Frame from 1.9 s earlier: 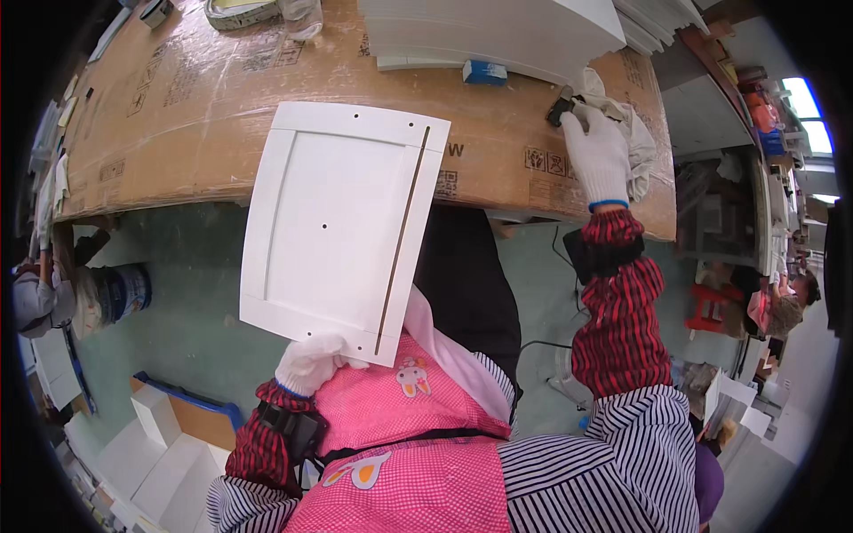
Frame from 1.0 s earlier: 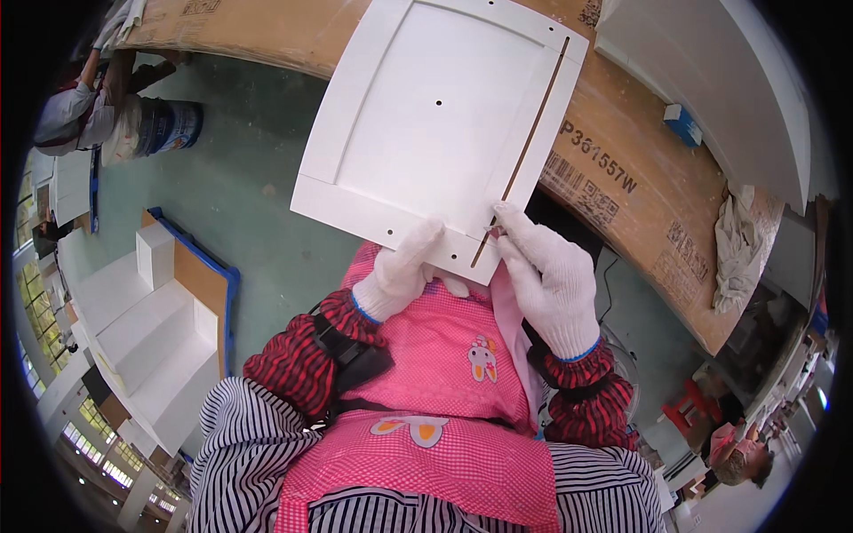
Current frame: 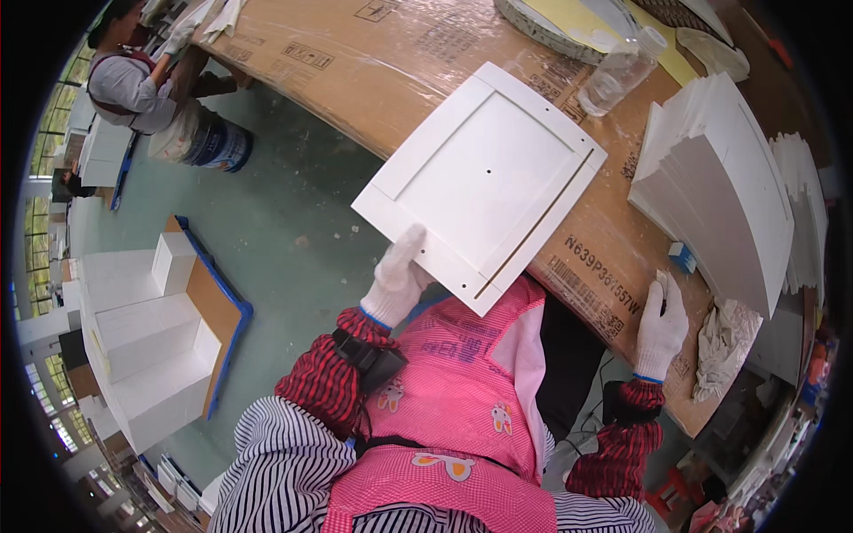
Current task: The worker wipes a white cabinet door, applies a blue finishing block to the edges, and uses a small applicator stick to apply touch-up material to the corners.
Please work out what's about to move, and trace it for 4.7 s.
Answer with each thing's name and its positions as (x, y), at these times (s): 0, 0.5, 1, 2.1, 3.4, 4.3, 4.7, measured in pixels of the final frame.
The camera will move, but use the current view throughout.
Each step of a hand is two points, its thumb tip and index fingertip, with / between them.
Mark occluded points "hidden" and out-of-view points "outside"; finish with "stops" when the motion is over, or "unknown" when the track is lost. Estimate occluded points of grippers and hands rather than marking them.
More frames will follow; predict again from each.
white cabinet door: (482, 184) (475, 190) (486, 249) (506, 268) (490, 256) (486, 258) (489, 248)
black-handled scraper blade: (660, 277) (649, 276) (673, 288) (672, 305) stops
white wiping rag: (721, 349) (721, 349) (721, 349) (713, 334) (547, 311) (527, 289) (498, 298)
left hand: (417, 227)/(433, 214) (421, 244)/(433, 230) (416, 311)/(416, 281) (440, 362)/(438, 334) (414, 330)/(408, 289) (416, 294)/(413, 259) (424, 291)/(417, 251)
right hand: (657, 286)/(664, 273) (650, 284)/(657, 272) (670, 290)/(685, 279) (718, 324)/(729, 323) (545, 311)/(554, 308) (516, 315)/(522, 299) (517, 327)/(516, 305)

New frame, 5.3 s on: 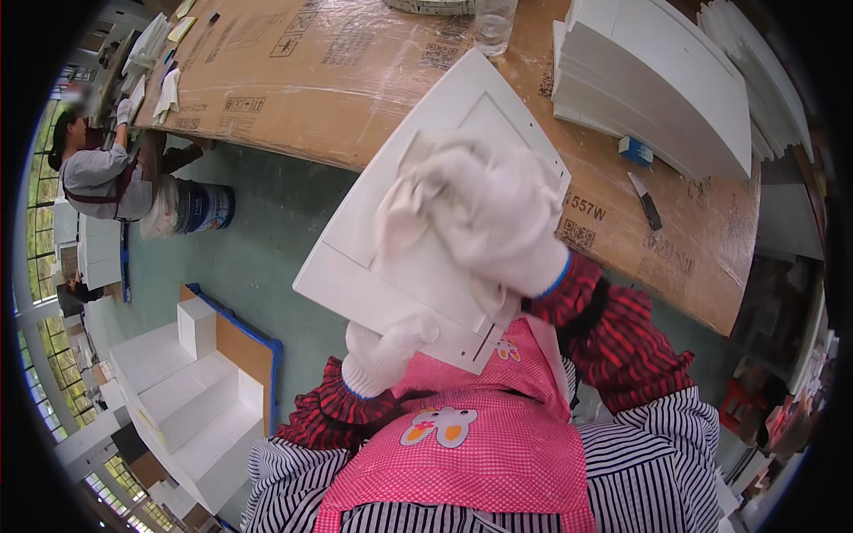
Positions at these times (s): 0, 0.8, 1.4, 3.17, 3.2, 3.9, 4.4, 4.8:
white cabinet door: (433, 233) (444, 218) (484, 187) (470, 244) (471, 245) (469, 243) (447, 211) (443, 169)
white wiping rag: (426, 207) (539, 198) (400, 296) (530, 310) (531, 309) (690, 303) (715, 230) (718, 247)
left hand: (416, 310)/(416, 289) (413, 332)/(414, 322) (471, 348)/(473, 308) (446, 365)/(456, 337) (445, 364)/(455, 335) (429, 349)/(443, 332) (417, 311)/(432, 303) (416, 256)/(432, 255)
right hand: (441, 206)/(431, 189) (545, 181)/(546, 171) (441, 216)/(447, 198) (503, 352)/(503, 347) (503, 352)/(503, 346) (704, 282)/(707, 276) (706, 220)/(719, 208) (652, 223)/(658, 207)

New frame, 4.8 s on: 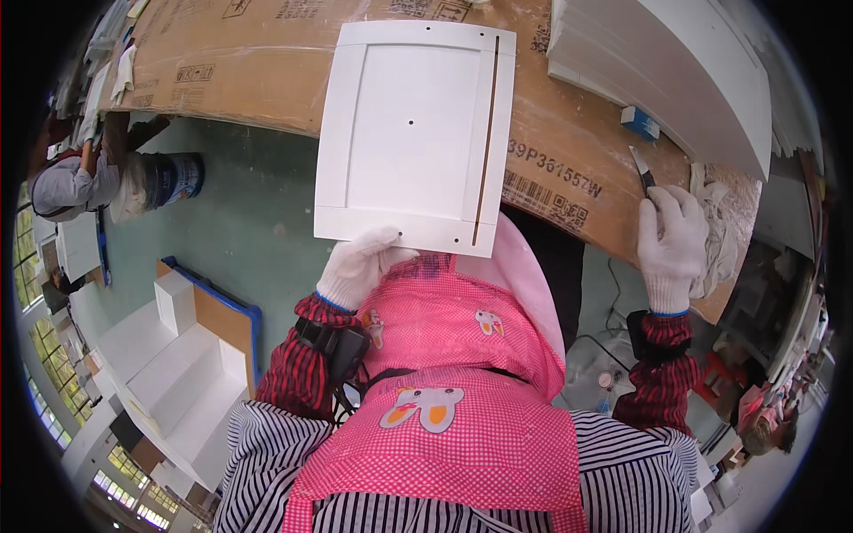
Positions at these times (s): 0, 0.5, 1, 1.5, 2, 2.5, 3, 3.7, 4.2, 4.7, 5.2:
white cabinet door: (412, 133) (409, 139) (413, 144) (411, 187) (405, 206) (409, 208) (415, 210) (412, 205) stops
blue finishing block: (640, 124) (640, 124) (634, 136) (587, 265) (521, 295) (493, 316) (491, 322) (497, 319) (493, 321) (486, 321) (577, 286)
left hand: (384, 232)/(401, 229) (375, 234)/(408, 226) (385, 247)/(413, 243) (404, 328)/(411, 318) (407, 327)/(407, 329) (404, 326)/(417, 336) (415, 332)/(427, 351) (413, 323)/(422, 327) (403, 324)/(417, 325) (407, 322)/(419, 327) (372, 293)/(394, 286)
right hand: (648, 205)/(656, 188) (667, 167)/(675, 157) (640, 158)/(653, 142) (594, 286)/(587, 231) (525, 322)/(530, 277) (482, 327)/(485, 295) (487, 338)/(481, 298) (489, 339)/(487, 297) (488, 335)/(483, 296) (481, 333)/(475, 294) (561, 297)/(585, 258)

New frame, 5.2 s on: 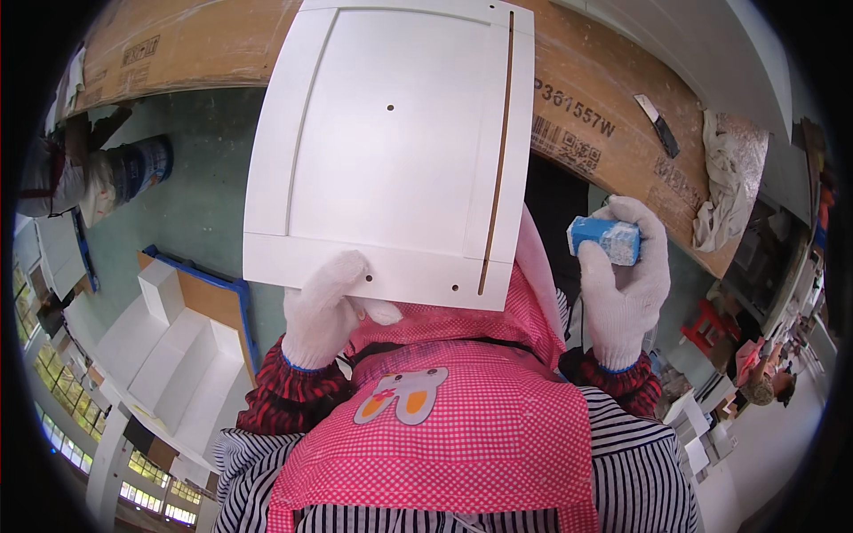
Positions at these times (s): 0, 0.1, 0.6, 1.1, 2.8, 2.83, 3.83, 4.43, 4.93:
white cabinet door: (392, 140) (394, 139) (400, 133) (409, 125) (453, 211) (453, 210) (451, 215) stops
blue finishing block: (604, 240) (602, 240) (576, 238) (516, 263) (575, 84) (576, 85) (572, 94) (569, 93) (564, 89)
left hand: (352, 259)/(378, 246) (347, 257)/(376, 236) (384, 266)/(393, 245) (408, 266)/(410, 259) (349, 220)/(351, 194) (349, 219)/(351, 195) (350, 224)/(349, 207) stops
right hand: (578, 251)/(605, 204) (582, 247)/(610, 203) (553, 255)/(586, 190) (503, 279)/(516, 209) (584, 100)/(564, 54) (585, 100)/(563, 55) (583, 111)/(556, 73) (582, 103)/(551, 73) (575, 103)/(546, 71)

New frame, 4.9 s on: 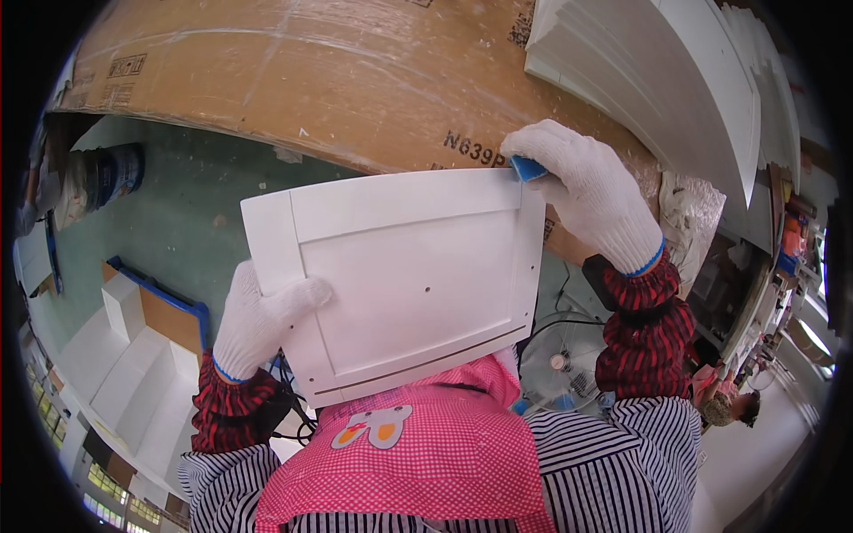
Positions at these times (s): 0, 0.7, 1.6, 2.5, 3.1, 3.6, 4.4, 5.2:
white cabinet door: (412, 281) (411, 280) (393, 278) (420, 261) (408, 265) (422, 265) (394, 244) (394, 248)
blue finishing block: (529, 167) (528, 241) (644, 257) (596, 287) (433, 399) (586, 259) (541, 291) (531, 291)
left hand: (323, 283)/(320, 262) (327, 265)/(330, 245) (273, 373)/(262, 340) (329, 306)/(267, 305) (319, 318)/(327, 301) (280, 314)/(250, 285) (308, 310)/(286, 300) (305, 326)/(260, 306)
right hand: (538, 179)/(515, 149) (581, 192)/(542, 181) (663, 270)/(651, 251) (619, 285)/(595, 268) (463, 369)/(420, 351) (611, 255)/(586, 235) (544, 303)/(541, 277) (544, 306)/(528, 279)

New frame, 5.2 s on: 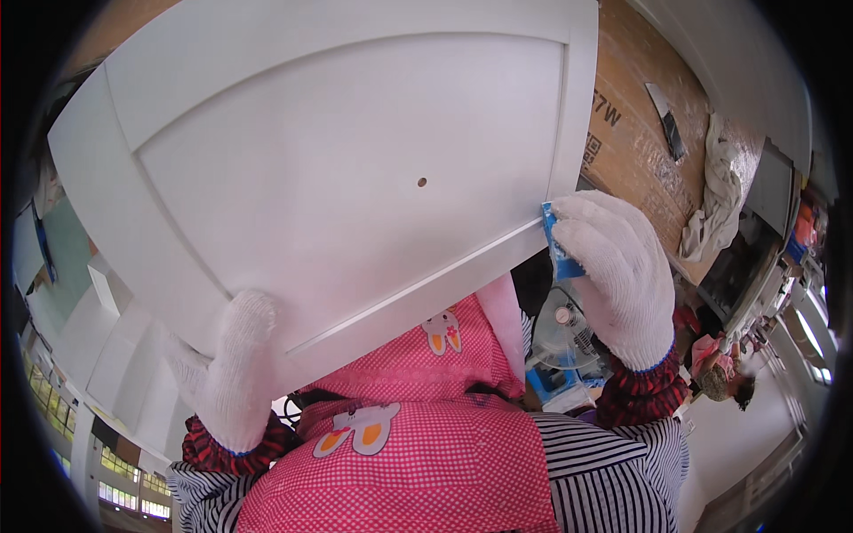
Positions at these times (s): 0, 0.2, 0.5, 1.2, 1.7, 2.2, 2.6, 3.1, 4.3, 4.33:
white cabinet door: (367, 180) (366, 178) (368, 174) (371, 167) (376, 183) (359, 170) (466, 224) (471, 226) hidden hidden
blue finishing block: (560, 243) (562, 244) (559, 267) (567, 311) (548, 318) (535, 339) (610, 382) (557, 274) hidden hidden
left hand: (243, 297)/(197, 273) (230, 298)/(188, 268) (233, 286)/(197, 267) (253, 260)/(248, 243) (284, 300)/(266, 270) (235, 302)/(229, 263) (319, 325)/(311, 316) (360, 319)/(371, 308) unknown
right hand: (573, 264)/(559, 226) (576, 266)/(559, 225) (575, 283)/(562, 248) (554, 332)/(565, 287) (544, 336)/(546, 296) (530, 349)/(528, 312) (624, 384)/(603, 356) (590, 281)/(560, 250) unknown

